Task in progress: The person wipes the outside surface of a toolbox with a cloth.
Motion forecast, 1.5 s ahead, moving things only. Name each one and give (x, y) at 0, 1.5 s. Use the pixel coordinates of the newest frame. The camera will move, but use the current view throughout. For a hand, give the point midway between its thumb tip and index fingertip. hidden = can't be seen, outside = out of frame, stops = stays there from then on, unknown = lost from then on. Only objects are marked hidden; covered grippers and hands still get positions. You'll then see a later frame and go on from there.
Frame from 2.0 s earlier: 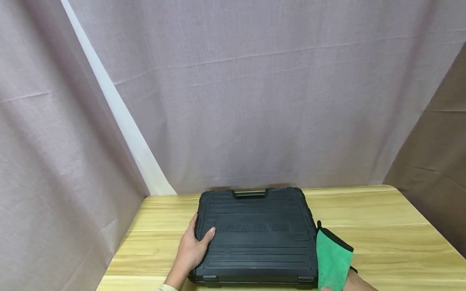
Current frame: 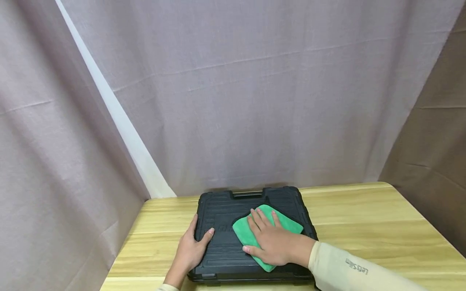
green cleaning cloth with black trim: (267, 233) (281, 202)
right hand: (252, 231) (275, 198)

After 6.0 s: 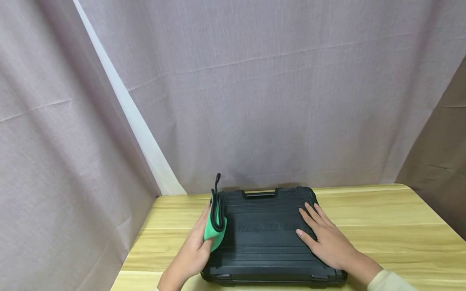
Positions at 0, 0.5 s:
green cleaning cloth with black trim: (216, 223) (224, 237)
left hand: (224, 216) (254, 250)

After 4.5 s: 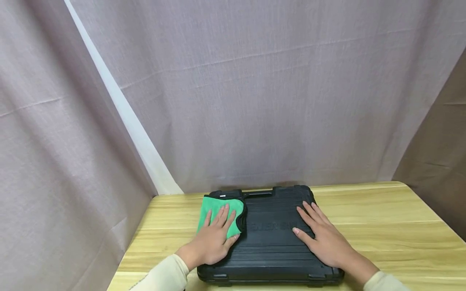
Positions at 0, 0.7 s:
green cleaning cloth with black trim: (222, 216) (221, 239)
left hand: (246, 221) (249, 246)

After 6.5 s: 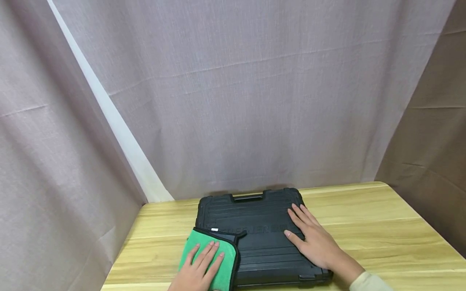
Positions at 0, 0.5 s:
green cleaning cloth with black trim: (210, 258) (220, 256)
left hand: (232, 269) (247, 266)

